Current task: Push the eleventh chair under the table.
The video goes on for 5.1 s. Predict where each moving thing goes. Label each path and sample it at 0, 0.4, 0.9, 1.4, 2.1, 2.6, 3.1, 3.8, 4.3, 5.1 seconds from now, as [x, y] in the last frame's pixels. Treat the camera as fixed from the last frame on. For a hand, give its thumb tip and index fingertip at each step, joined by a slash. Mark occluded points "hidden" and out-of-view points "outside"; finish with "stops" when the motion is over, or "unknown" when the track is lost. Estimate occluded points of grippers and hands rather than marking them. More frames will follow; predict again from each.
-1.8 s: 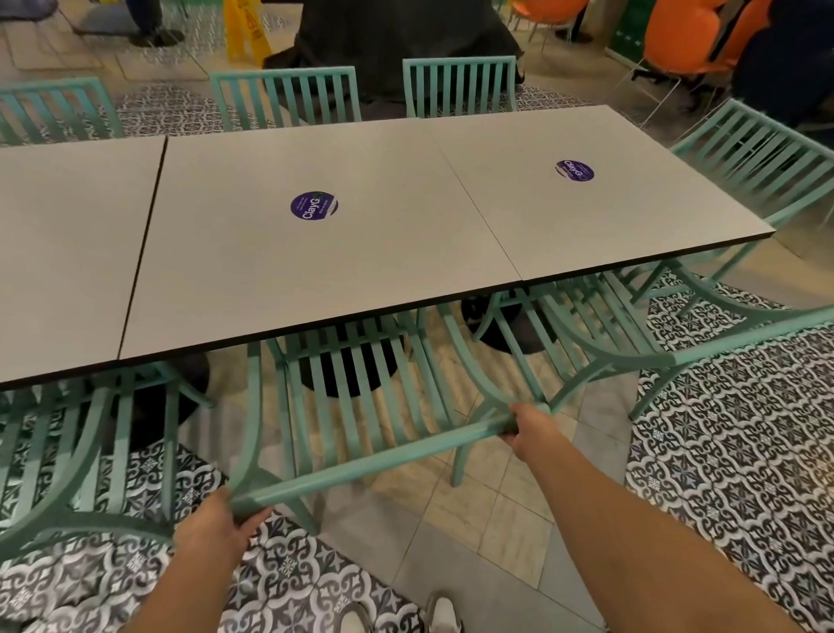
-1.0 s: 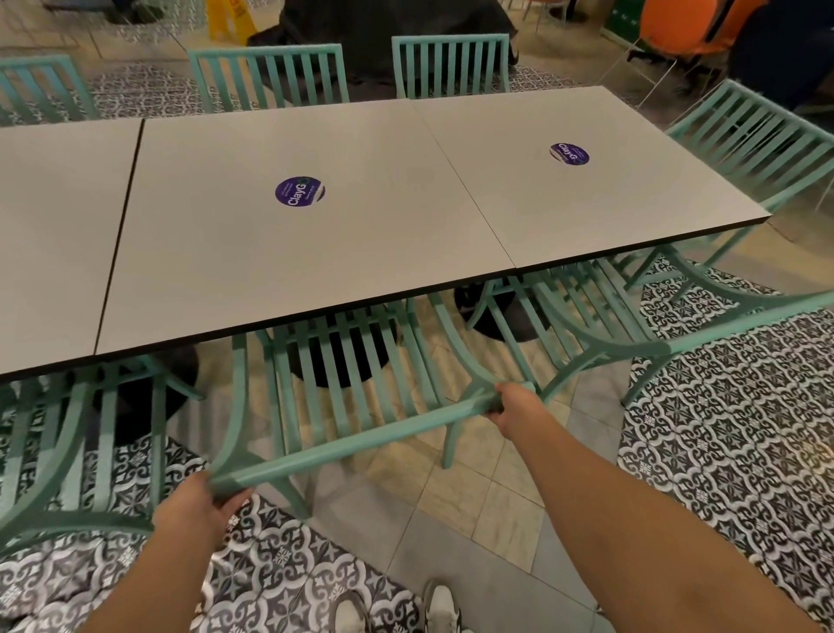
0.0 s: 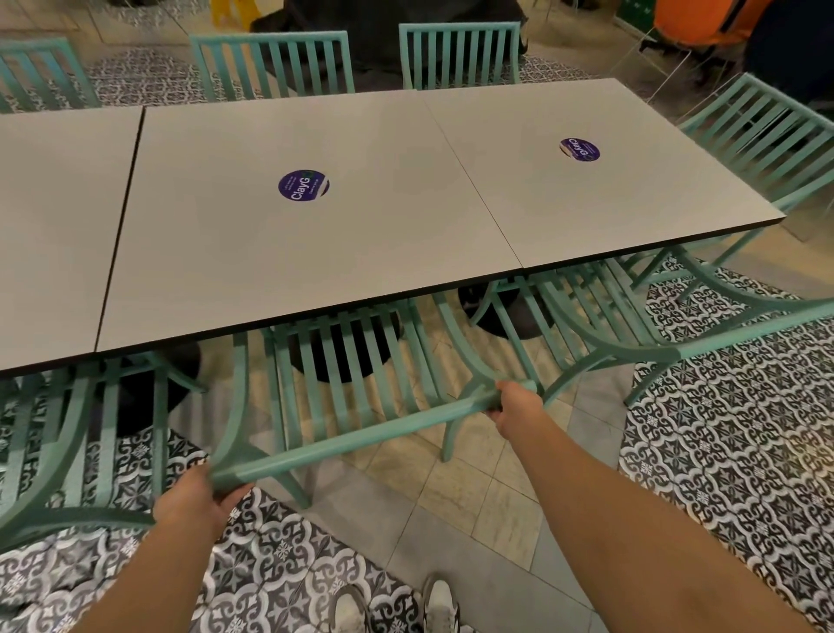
mint green slatted armchair: [352, 385] [356, 387] [357, 391] [359, 388] [291, 399] stops
mint green slatted armchair: [52, 444] [52, 444] [52, 444] [52, 444] [52, 444] [52, 444] [33, 477] outside outside outside
left hand: [219, 462]/[215, 471] [215, 465]/[211, 474] [218, 467]/[218, 475] [208, 462]/[217, 477] outside outside outside outside outside outside
right hand: [491, 381]/[504, 389] [491, 383]/[503, 390] [491, 385]/[500, 390] [507, 375]/[510, 385] [193, 538]/[202, 547] outside outside outside outside outside

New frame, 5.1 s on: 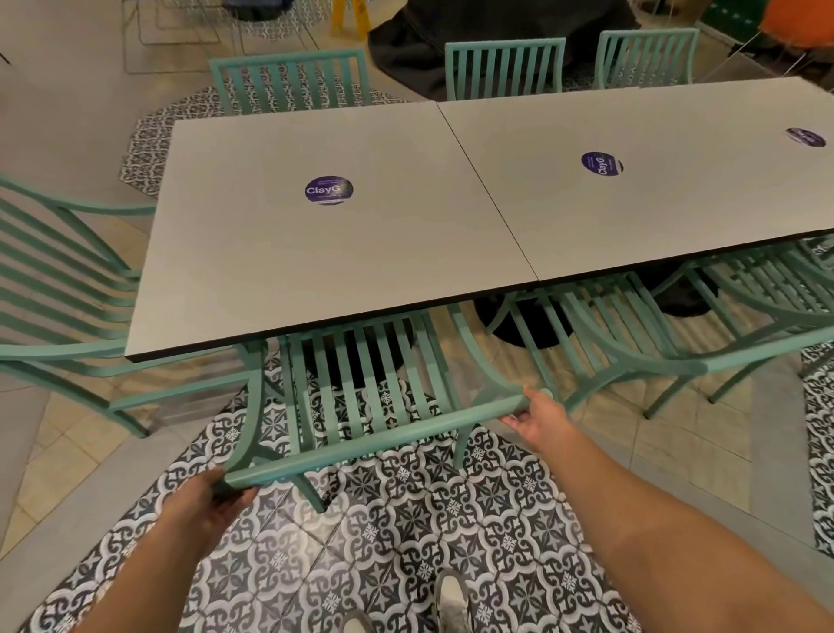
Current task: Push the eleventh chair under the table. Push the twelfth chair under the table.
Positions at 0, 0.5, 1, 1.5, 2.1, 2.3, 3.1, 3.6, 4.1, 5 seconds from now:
mint green slatted armchair: [369, 398] [366, 399] [370, 401] outside stops
mint green slatted armchair: [72, 307] [72, 307] [72, 307] [72, 307] [72, 307] [72, 307] [72, 307] [69, 273] [80, 272] [79, 270]
left hand: [227, 472]/[239, 477] [229, 479]/[241, 484] [231, 487]/[247, 492] [148, 496]/[124, 498] outside outside outside outside outside outside
right hand: [517, 391]/[516, 395] [521, 392]/[524, 394] [525, 394]/[526, 399] [422, 366]/[438, 340] [30, 407]/[60, 363] outside outside outside outside outside

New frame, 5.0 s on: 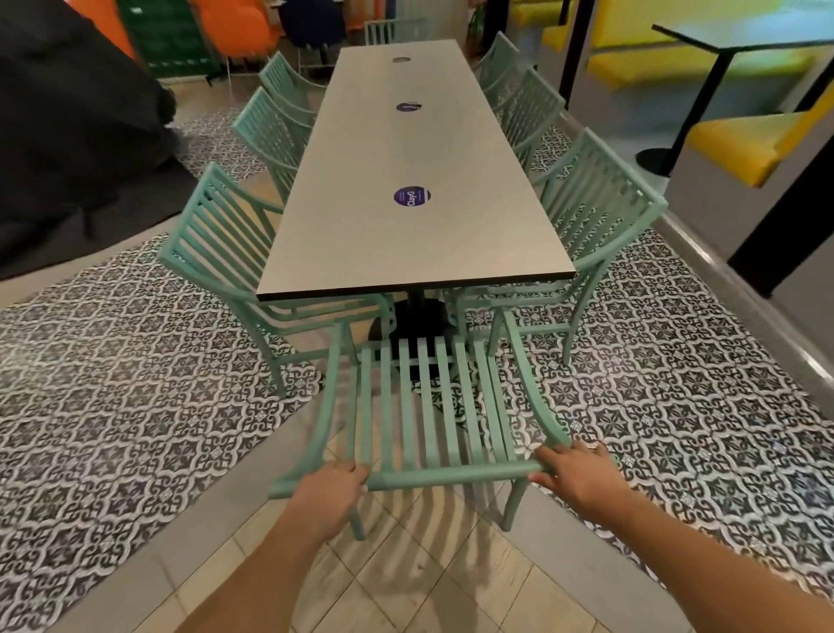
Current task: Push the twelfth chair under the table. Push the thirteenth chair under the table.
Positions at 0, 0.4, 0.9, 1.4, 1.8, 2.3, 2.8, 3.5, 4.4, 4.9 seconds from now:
mint green slatted armchair: [420, 418] [420, 420] [421, 427] [420, 428] [421, 427] [423, 425] [424, 425] [424, 426] [246, 274] [246, 274]
left hand: [364, 478]/[365, 470] [364, 483]/[365, 475] [311, 473]/[294, 464] [289, 503]/[282, 504] [291, 506]/[288, 507] [296, 498]/[292, 502] [300, 500]/[293, 503] [299, 502]/[293, 506] [188, 452]/[184, 439] [15, 355]/[49, 329]
right hand: [531, 468]/[538, 468] [533, 475]/[536, 468] [572, 453]/[610, 442] [578, 473]/[576, 473] [583, 470]/[587, 472] [585, 464]/[582, 468] [589, 468]/[585, 468] [592, 468]/[599, 466] [346, 401]/[355, 373] [132, 353]/[152, 337]

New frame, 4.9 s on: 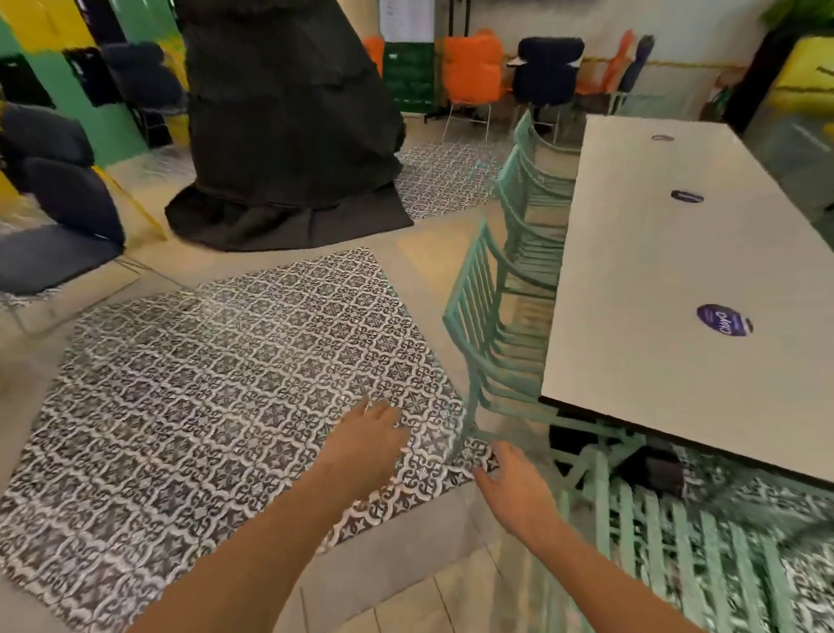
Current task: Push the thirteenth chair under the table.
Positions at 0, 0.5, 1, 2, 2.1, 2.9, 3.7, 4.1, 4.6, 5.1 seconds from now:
mint green slatted armchair: [508, 346] [508, 346] [504, 307] [505, 306] [505, 302] [496, 286] [495, 281] [496, 271] [499, 264] [500, 262]
left hand: [386, 436]/[411, 409] [369, 277]/[389, 266] [408, 238]/[425, 234] [471, 245]/[481, 250] [473, 242]/[479, 246] [465, 233]/[469, 235] [475, 223]/[475, 230] [481, 217]/[482, 223] [485, 217]/[485, 223] [488, 219]/[488, 225]
right hand: [476, 464]/[485, 443] [429, 304]/[450, 296] [442, 270]/[462, 268] [468, 251]/[472, 262] [465, 254]/[468, 264] [450, 261]/[451, 270] [443, 294]/[442, 295] [445, 285]/[444, 283] [449, 281]/[450, 282] [452, 284]/[453, 294]

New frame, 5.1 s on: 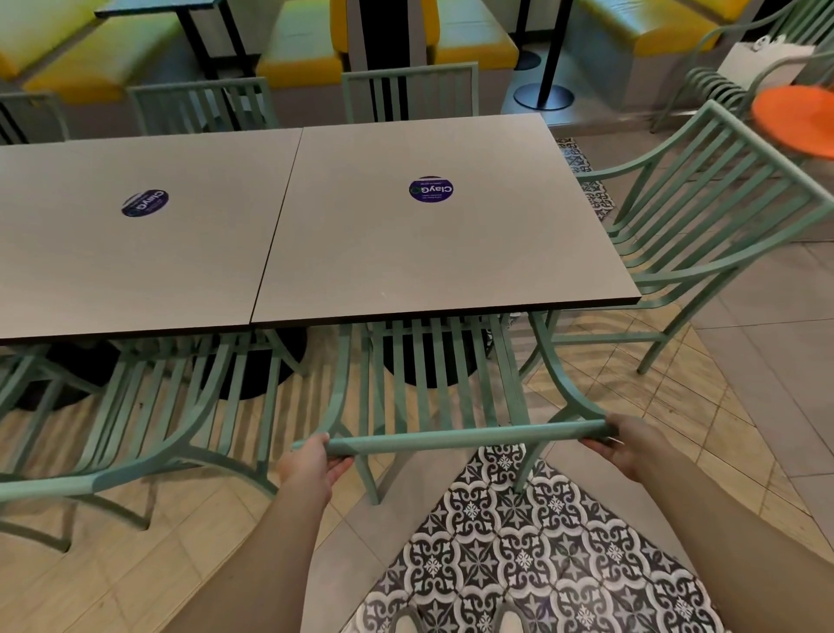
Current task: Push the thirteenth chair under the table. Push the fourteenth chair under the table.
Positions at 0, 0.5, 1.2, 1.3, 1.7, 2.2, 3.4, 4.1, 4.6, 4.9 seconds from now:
mint green slatted armchair: [141, 418] [141, 418] [141, 418] [141, 418] [141, 418] [141, 418] [113, 433] [139, 430] [142, 418] [141, 419]
left hand: [330, 438]/[320, 446] [335, 428]/[320, 438] [337, 429]/[323, 437] [339, 429]/[324, 438] [337, 429]/[328, 437] [338, 429]/[329, 437] outside outside outside outside
right hand: [602, 418]/[600, 418] [602, 408]/[602, 411] [606, 406]/[606, 410] [606, 406]/[607, 409] [606, 407]/[606, 410] [606, 406]/[609, 411] outside outside/[1, 462] outside/[16, 488] outside/[30, 476]

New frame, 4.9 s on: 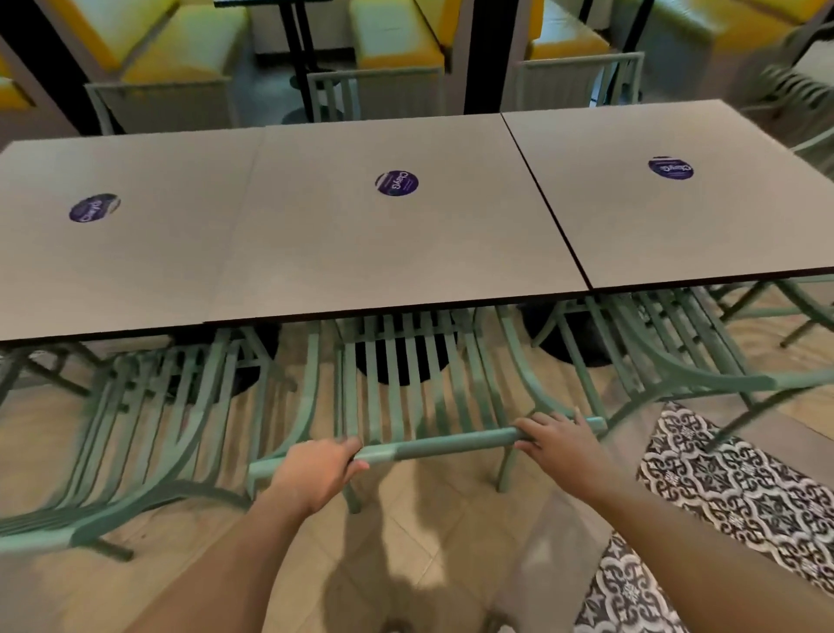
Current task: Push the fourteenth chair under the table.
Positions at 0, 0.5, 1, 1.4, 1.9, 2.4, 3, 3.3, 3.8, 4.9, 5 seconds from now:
mint green slatted armchair: [414, 394] [408, 385] [406, 385] [405, 384] [405, 385] [409, 376] stops
left hand: [367, 457]/[353, 451] [357, 434]/[346, 431] [355, 426]/[343, 425] [270, 424]/[259, 440] [274, 427]/[265, 436] [250, 441]/[253, 455] outside outside outside outside outside
right hand: [514, 441]/[513, 426] [499, 418]/[498, 407] [495, 410]/[494, 397] [547, 375]/[571, 386] [544, 396]/[551, 397] [558, 396]/[563, 405] [148, 538]/[168, 473] outside outside outside/[8, 527] outside/[12, 536]

